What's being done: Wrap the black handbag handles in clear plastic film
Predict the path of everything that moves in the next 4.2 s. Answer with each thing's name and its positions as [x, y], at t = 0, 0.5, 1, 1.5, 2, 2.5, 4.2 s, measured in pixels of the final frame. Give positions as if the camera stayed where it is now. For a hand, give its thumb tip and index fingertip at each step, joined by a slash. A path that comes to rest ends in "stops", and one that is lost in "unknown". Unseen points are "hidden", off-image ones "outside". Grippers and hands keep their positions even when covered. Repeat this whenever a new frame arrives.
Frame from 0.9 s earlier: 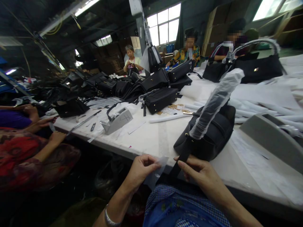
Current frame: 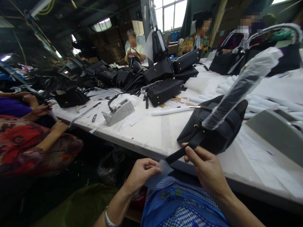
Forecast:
clear plastic film sleeve: [159, 174] [160, 173] [177, 158] [181, 150] [187, 140] [179, 157] [188, 146]
left hand: [162, 170]/[160, 169] [162, 167]/[160, 167] [181, 146]/[181, 147] [184, 140]/[183, 139] [182, 148]/[189, 142] [174, 140]/[177, 141] [193, 151]/[187, 152]
right hand: [186, 150]/[182, 144] [185, 150]/[181, 145] [195, 146]/[191, 159] [188, 138]/[189, 145] [195, 133]/[193, 150] [191, 136]/[196, 151] outside

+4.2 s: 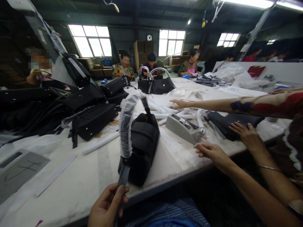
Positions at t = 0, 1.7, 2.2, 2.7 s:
black handbag: [141, 146] hidden hidden [142, 138]

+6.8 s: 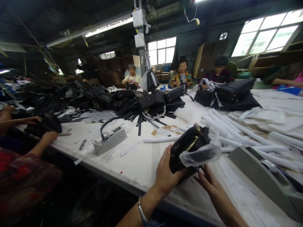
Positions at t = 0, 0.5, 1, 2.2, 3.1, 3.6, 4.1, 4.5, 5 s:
black handbag: [189, 151] [186, 157] [186, 156] stops
clear plastic film sleeve: hidden hidden [132, 141] [163, 201] [150, 226] [154, 224] [162, 217] [166, 220] [172, 195]
left hand: [189, 172]/[174, 146] [148, 154]/[149, 147] [132, 140]/[130, 138] [169, 186]/[162, 168] [160, 204]/[158, 207] [161, 207]/[159, 206] [168, 199]/[166, 199] [169, 196]/[168, 198] [172, 180]/[173, 183]

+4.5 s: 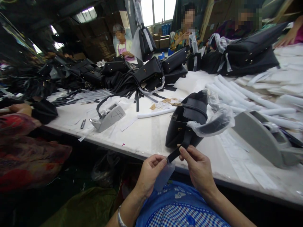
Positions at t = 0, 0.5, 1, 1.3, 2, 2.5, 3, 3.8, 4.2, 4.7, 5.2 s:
black handbag: [187, 122] [185, 123] [184, 118] [184, 118] [181, 123] [183, 128] [188, 122] [185, 126] [184, 125] stops
clear plastic film sleeve: [164, 177] [169, 159] [173, 149] [174, 147] [177, 143] [173, 154] [175, 146] [175, 143] [174, 143] [175, 147] [175, 147]
left hand: [167, 160]/[166, 161] [170, 147]/[171, 149] [174, 132]/[175, 133] [173, 135]/[173, 136] [176, 147]/[180, 140] [168, 156]/[170, 150] [183, 148]/[175, 143] [183, 149]/[174, 144] [182, 150]/[173, 144] [179, 149]/[176, 144] [178, 152]/[178, 149]
right hand: [181, 150]/[180, 157] [180, 150]/[177, 150] [178, 137]/[176, 142] [176, 135]/[178, 146] [181, 133]/[178, 144] [179, 134]/[179, 145] [184, 138]/[182, 148] outside outside [194, 153]/[191, 144] [179, 147]/[180, 149]

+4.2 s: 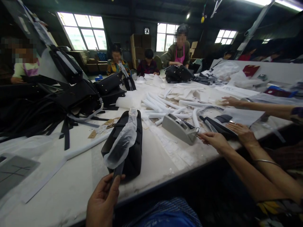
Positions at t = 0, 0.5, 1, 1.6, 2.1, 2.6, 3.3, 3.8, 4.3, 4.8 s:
black handbag: [124, 145] [124, 145] [120, 145] [120, 147] [121, 146] [122, 147] [119, 170] [117, 152] [124, 149] [128, 144]
clear plastic film sleeve: [118, 172] [118, 177] [116, 178] [118, 181] [120, 180] [118, 180] outside [150, 168] [164, 157] [167, 152]
left hand: [121, 179]/[116, 175] [119, 180]/[118, 173] [116, 186]/[119, 179] [114, 185]/[121, 189] [117, 187]/[123, 191] [114, 185]/[121, 189] [124, 191]/[132, 186] [109, 176]/[111, 167] [124, 163]/[124, 156] [136, 159]/[136, 152]
right hand: [198, 136]/[199, 138] [129, 177]/[129, 165] [114, 179]/[121, 178] [114, 179]/[115, 179] [113, 184]/[109, 184] [122, 187]/[119, 186] [95, 52]/[102, 67] [86, 74]/[104, 91] [151, 118]/[152, 122] [158, 147]/[158, 148]

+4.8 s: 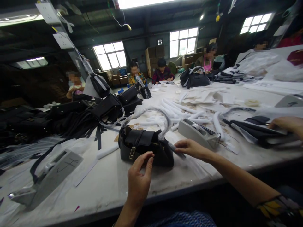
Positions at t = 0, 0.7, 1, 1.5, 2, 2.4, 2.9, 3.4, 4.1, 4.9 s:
black handbag: [146, 147] [141, 150] [133, 157] [133, 162] [135, 164] [133, 162] [133, 161] [133, 160] [131, 159] [130, 159]
clear plastic film sleeve: [182, 155] [174, 167] [160, 180] [139, 200] [140, 203] [141, 188] [141, 188] [141, 187] [132, 201] [134, 221]
left hand: [153, 159]/[153, 154] [160, 160]/[159, 158] [151, 170]/[151, 168] [142, 175]/[144, 181] [142, 178]/[144, 184] [144, 184]/[144, 185] unknown
right hand: [174, 150]/[174, 152] [163, 156]/[164, 152] [152, 176]/[156, 167] [143, 162]/[138, 156] [151, 160]/[149, 156] [207, 127]/[211, 131] [215, 124]/[213, 128] [213, 148]/[213, 152] [132, 183]/[148, 190] [145, 188]/[144, 193]

